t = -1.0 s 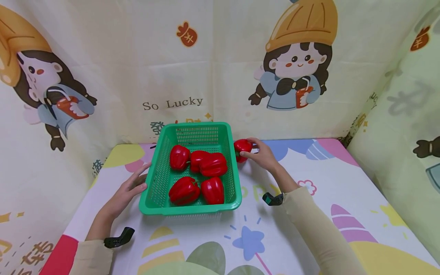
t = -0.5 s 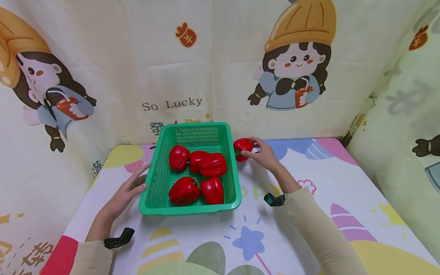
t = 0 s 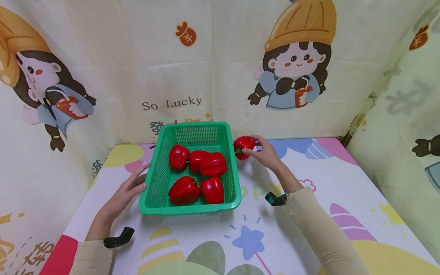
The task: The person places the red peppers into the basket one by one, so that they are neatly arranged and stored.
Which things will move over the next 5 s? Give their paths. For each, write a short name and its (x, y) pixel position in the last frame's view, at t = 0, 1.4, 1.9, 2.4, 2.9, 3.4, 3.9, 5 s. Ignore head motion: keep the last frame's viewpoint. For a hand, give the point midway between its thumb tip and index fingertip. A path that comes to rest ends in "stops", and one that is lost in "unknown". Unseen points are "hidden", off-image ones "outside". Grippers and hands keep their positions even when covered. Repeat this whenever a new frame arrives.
red bell pepper: (244, 147) (246, 142) (245, 140) (242, 140) (235, 142) (226, 143) (221, 143) (212, 141)
right hand: (246, 143) (250, 138) (249, 136) (247, 136) (239, 139) (231, 140) (224, 141) (230, 141)

